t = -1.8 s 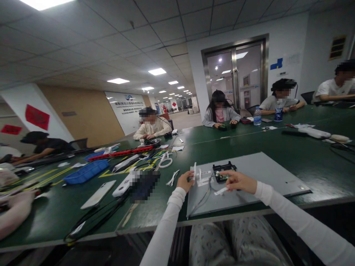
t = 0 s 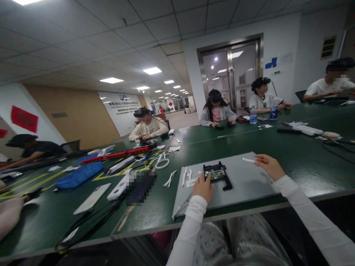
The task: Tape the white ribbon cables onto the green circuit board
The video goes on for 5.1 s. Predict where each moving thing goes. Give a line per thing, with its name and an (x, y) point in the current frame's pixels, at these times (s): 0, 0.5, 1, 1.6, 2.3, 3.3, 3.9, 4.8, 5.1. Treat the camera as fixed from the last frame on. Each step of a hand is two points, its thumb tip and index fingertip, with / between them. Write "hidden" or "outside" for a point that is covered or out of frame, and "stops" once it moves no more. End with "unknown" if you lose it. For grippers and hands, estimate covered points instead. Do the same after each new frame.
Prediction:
white tape strip: (248, 160) (226, 159) (219, 167) (222, 165) (222, 165) (216, 168) (213, 175) (206, 180) (208, 182)
green circuit board in black frame: (215, 174) (224, 174) stops
thin grey wire: (186, 202) (190, 200) (191, 202) (195, 200) (198, 205) (199, 199) (199, 199) hidden hidden
left hand: (212, 186)/(210, 175) (222, 186)/(220, 176) (222, 188)/(223, 178) (185, 209)/(186, 208) (190, 208)/(190, 211) (213, 172)/(212, 165) (205, 173)/(205, 172) (199, 175)/(200, 171) (200, 179)/(201, 175)
right hand: (256, 163)/(255, 157) (233, 163)/(231, 159) (228, 170)/(222, 167) (231, 170)/(225, 167) (231, 169)/(226, 167) (226, 172)/(222, 166) (223, 176)/(219, 172) (218, 188)/(210, 186) (215, 186)/(213, 188)

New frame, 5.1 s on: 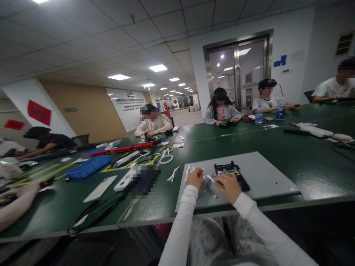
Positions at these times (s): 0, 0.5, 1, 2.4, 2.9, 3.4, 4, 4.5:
left hand: (202, 175)/(204, 172) (204, 176)/(205, 174) (204, 177)/(205, 175) (203, 178)/(205, 176) (206, 179)/(205, 176) (208, 179)/(207, 177) (204, 178)/(205, 177) (201, 176)/(204, 176)
right hand: (217, 183)/(215, 184) (217, 186)/(216, 187) (218, 188)/(216, 188) (220, 190)/(215, 189) (219, 191)/(213, 187) (219, 191)/(213, 186) (219, 190)/(216, 191) (222, 188)/(216, 188)

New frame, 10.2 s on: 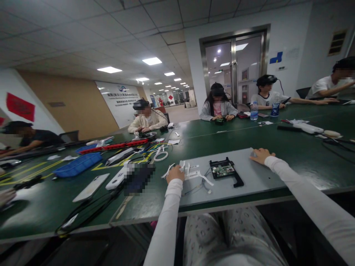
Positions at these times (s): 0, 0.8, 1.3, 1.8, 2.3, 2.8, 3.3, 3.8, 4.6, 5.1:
white tape strip: (183, 166) (186, 155) (223, 169) (224, 172) (223, 172) (223, 175) (224, 175) stops
left hand: (182, 173)/(181, 168) (183, 164)/(185, 161) (219, 172)/(223, 171) (218, 176)/(222, 172) (216, 175)/(220, 172) (215, 176)/(218, 173) (215, 178)/(218, 174) stops
right hand: (249, 157)/(252, 153) (245, 159)/(247, 154) (228, 164)/(226, 158) (232, 168)/(230, 167) (233, 168)/(230, 166) (231, 171)/(229, 168) (231, 171)/(229, 168) stops

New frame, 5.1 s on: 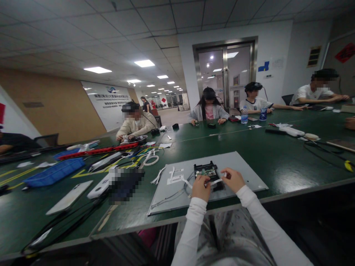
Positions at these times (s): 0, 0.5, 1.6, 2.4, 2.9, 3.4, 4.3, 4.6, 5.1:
left hand: (208, 184)/(211, 180) (208, 184)/(210, 180) (209, 185)/(211, 181) (207, 186)/(214, 185) (206, 186)/(212, 187) (206, 188)/(210, 189) (210, 189)/(215, 187) (210, 190)/(215, 188) (206, 189)/(211, 189)

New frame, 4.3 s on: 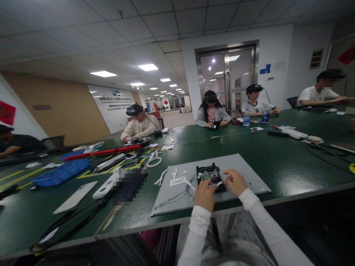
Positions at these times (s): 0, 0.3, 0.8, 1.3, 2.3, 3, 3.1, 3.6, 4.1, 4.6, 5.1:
left hand: (212, 191)/(218, 188) (212, 191)/(218, 189) (209, 190)/(214, 191) (212, 190)/(218, 187) (213, 191)/(218, 189) (213, 191)/(219, 187) (213, 191)/(219, 188) (212, 191)/(215, 190) (208, 191)/(212, 191) (207, 190)/(210, 188) (186, 170)/(184, 163)
right hand: (229, 180)/(224, 175) (229, 181)/(223, 177) (230, 181)/(224, 177) (228, 181)/(222, 176) (229, 179)/(226, 176) (229, 183)/(224, 185) (229, 183)/(224, 185) (231, 181)/(228, 183) (231, 180)/(230, 182) (231, 181)/(227, 180) (231, 182)/(227, 181)

